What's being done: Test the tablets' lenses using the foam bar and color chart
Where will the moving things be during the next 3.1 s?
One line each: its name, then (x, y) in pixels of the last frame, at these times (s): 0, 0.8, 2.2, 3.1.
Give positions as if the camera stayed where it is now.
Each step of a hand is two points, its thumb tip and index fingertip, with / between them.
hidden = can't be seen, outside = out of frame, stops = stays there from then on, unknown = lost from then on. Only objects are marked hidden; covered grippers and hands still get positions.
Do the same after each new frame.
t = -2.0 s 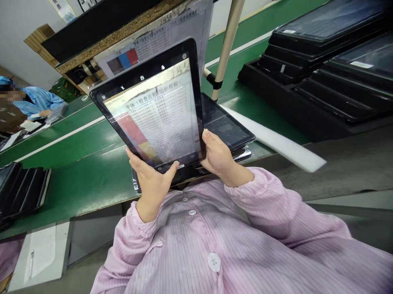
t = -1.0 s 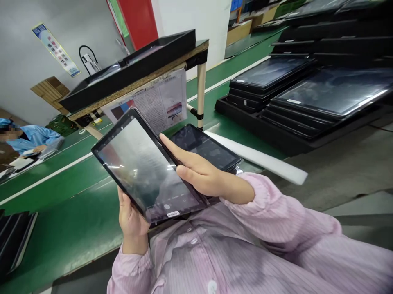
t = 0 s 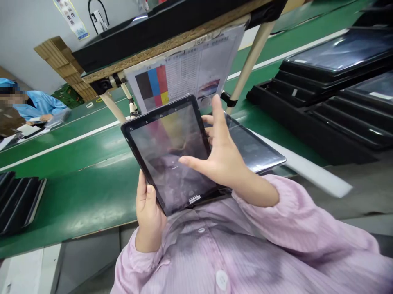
black tablet: (172, 155) (166, 168) (238, 145) (259, 147)
left hand: (150, 182)/(140, 168) (143, 182)/(139, 171) (211, 152)/(198, 140) (238, 144)/(216, 130)
right hand: (177, 160)/(210, 97) (181, 164)/(190, 130) (262, 123)/(251, 108) (306, 117)/(281, 105)

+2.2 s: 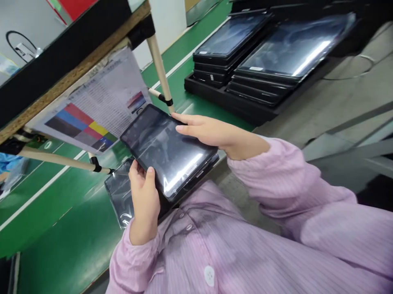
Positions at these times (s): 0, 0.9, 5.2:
white foam bar: (232, 137) (232, 137) (168, 154)
black tablet: (169, 151) (182, 148) hidden
left hand: (150, 166)/(140, 157) (165, 152)/(149, 143) (105, 240)/(108, 227)
right hand: (173, 129)/(167, 115) (197, 115)/(184, 107) (178, 152)/(174, 146)

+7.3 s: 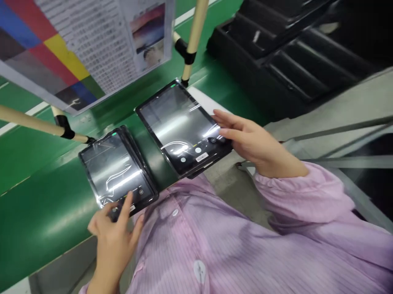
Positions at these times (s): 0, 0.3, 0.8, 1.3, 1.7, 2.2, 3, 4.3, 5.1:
black tablet: (117, 176) (118, 175) (112, 176) (89, 189) (102, 153) (109, 142) (99, 192) (80, 254) (80, 254)
black tablet: (183, 128) (183, 129) (177, 139) (238, 162) (238, 162) (238, 162) (238, 162) (182, 132) (190, 127)
left hand: (133, 212)/(130, 193) (122, 212)/(91, 188) (85, 198)/(94, 196) (73, 235)/(69, 209) (129, 226)/(66, 209) (155, 192)/(67, 201) (78, 223)/(64, 198) (157, 174)/(143, 154) (174, 162)/(156, 138)
right hand: (214, 131)/(211, 114) (211, 139)/(208, 112) (202, 143)/(200, 122) (133, 205)/(129, 150) (197, 148)/(154, 148) (197, 139)/(166, 149) unknown

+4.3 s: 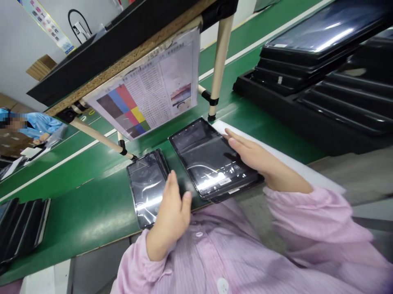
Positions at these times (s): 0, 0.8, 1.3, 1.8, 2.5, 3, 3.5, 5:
black tablet: (209, 159) (213, 156) (213, 155) (169, 146) (158, 145) (158, 145) (155, 150) (216, 162)
left hand: (182, 189)/(171, 172) (194, 178)/(183, 161) (182, 171)/(178, 160) (174, 192)/(134, 174) (180, 192)/(130, 186) (182, 193)/(129, 190) (178, 195)/(132, 191) (186, 166)/(183, 159)
right hand: (227, 137)/(225, 129) (233, 129)/(222, 128) (225, 134)/(218, 129) (213, 150)/(191, 138) (197, 144)/(183, 152) (199, 149)/(180, 154) (200, 154)/(181, 155) (231, 118)/(219, 111)

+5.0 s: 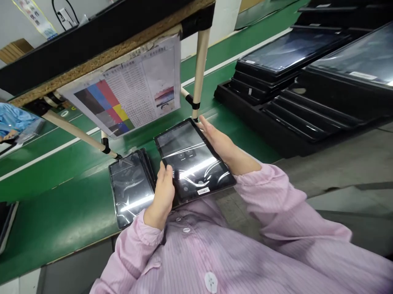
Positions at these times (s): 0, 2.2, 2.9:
black tablet: (131, 189) (131, 189) (150, 186)
black tablet: (193, 160) (191, 159) (173, 166)
left hand: (166, 164)/(164, 157) (179, 175)/(167, 160) (118, 207)/(106, 192)

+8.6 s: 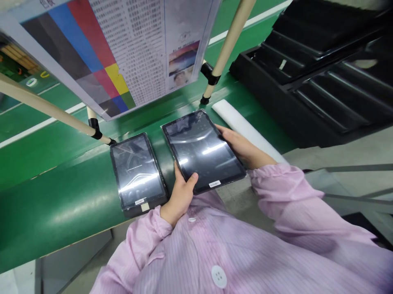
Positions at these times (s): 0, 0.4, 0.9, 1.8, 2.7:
white foam bar: (251, 133) (251, 133) (251, 133) (230, 113) (186, 154)
black tablet: (203, 152) (196, 154) stops
right hand: (218, 130)/(209, 124) (214, 137)/(200, 128) (221, 137)/(221, 123) (249, 148)/(260, 118) (207, 159)/(191, 149)

